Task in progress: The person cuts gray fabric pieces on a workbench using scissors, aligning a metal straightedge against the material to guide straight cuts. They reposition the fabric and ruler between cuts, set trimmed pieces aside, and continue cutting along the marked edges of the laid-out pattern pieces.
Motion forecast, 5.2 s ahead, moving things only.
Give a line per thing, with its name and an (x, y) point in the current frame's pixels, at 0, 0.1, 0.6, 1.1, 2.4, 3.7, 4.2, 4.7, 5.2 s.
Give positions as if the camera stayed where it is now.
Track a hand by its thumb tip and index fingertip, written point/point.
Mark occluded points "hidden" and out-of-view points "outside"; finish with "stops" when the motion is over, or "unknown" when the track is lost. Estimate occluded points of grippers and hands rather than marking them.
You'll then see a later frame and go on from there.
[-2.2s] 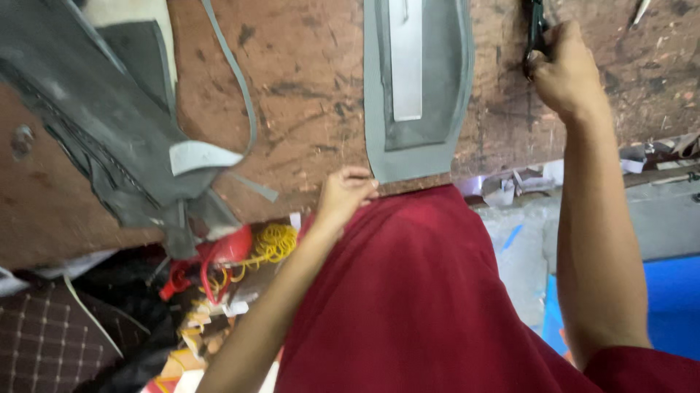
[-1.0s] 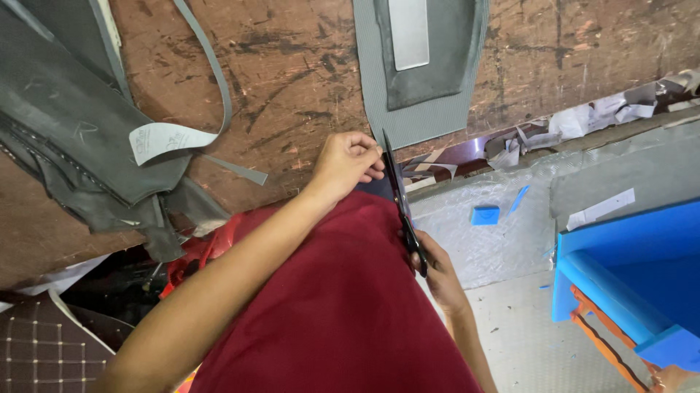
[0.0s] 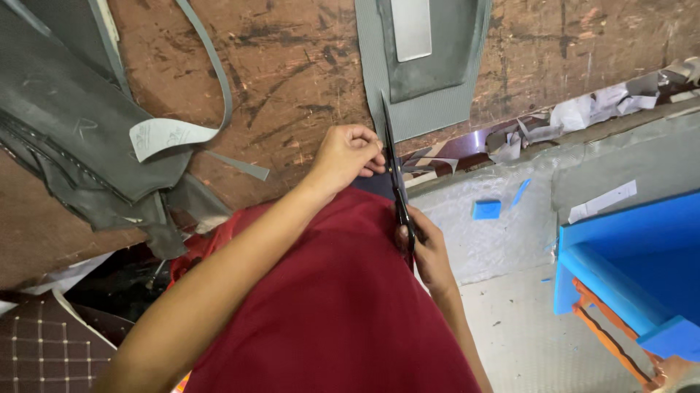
black tailor's scissors: (397, 183) (396, 180) (394, 168) (392, 154) (381, 84) (371, 18) outside outside outside
gray fabric strip with flared end: hidden hidden (370, 59) (368, 51) outside outside outside outside outside
left hand: (379, 143)/(379, 149) (379, 142)/(379, 149) (375, 145)/(376, 150) (375, 144)/(375, 150) (365, 157)/(365, 162) (345, 167)/(344, 173) (330, 169)/(328, 176) (311, 175)/(309, 181) (297, 179)/(294, 184)
right hand: (400, 226)/(395, 210) (399, 226)/(393, 211) (398, 215)/(392, 202) (395, 198)/(389, 183) (387, 146)/(380, 131) (379, 81)/(368, 74) (375, 56)/(364, 52) (368, 31)/(361, 29) outside

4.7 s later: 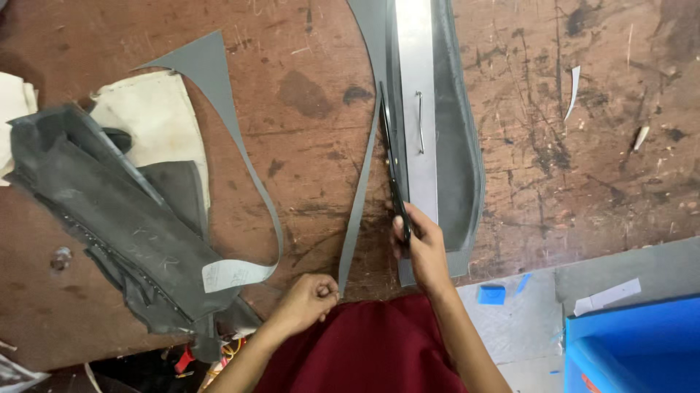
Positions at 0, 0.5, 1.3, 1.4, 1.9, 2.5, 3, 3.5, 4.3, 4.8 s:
black tailor's scissors: (394, 166) (386, 141) (384, 97) (383, 94) (380, 72) (380, 43) (381, 31) (375, 117) (607, 154) outside
gray fabric strip with flared end: (372, 142) (370, 126) (356, 113) (356, 115) (345, 121) (336, 126) (331, 122) (313, 164) (300, 194) (300, 194)
left hand: (337, 297)/(334, 301) (325, 300)/(322, 304) (308, 303)/(303, 308) (305, 303)/(301, 308) (299, 304)/(295, 308) (292, 306)/(290, 309) (294, 296)/(290, 298) (275, 303)/(273, 300) (399, 223)/(422, 204) (438, 226)/(456, 192)
right hand: (395, 216)/(388, 204) (386, 198)/(378, 188) (378, 163)/(372, 156) (376, 158)/(371, 149) (371, 138)/(365, 133) (369, 107)/(361, 103) (368, 93)/(361, 89) (387, 169)/(383, 151) (580, 193)/(586, 179) (676, 82)/outside

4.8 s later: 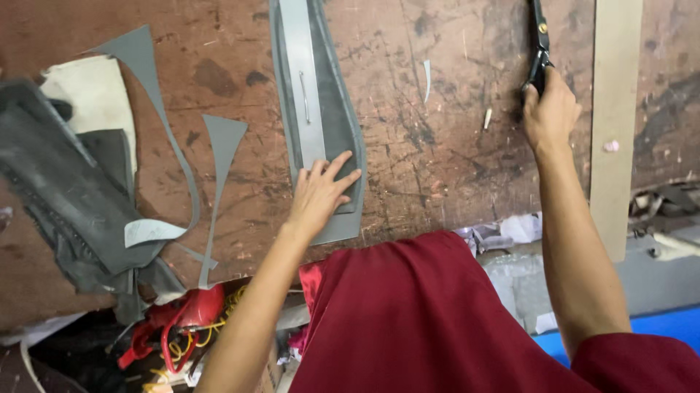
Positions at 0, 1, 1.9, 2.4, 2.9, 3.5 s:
left hand: (345, 204)/(357, 173) (319, 13)/outside (331, 17)/outside (325, 18)/outside (322, 18)/outside (328, 25)/outside
right hand: (529, 88)/(545, 69) (358, 154)/(354, 119) outside outside outside outside

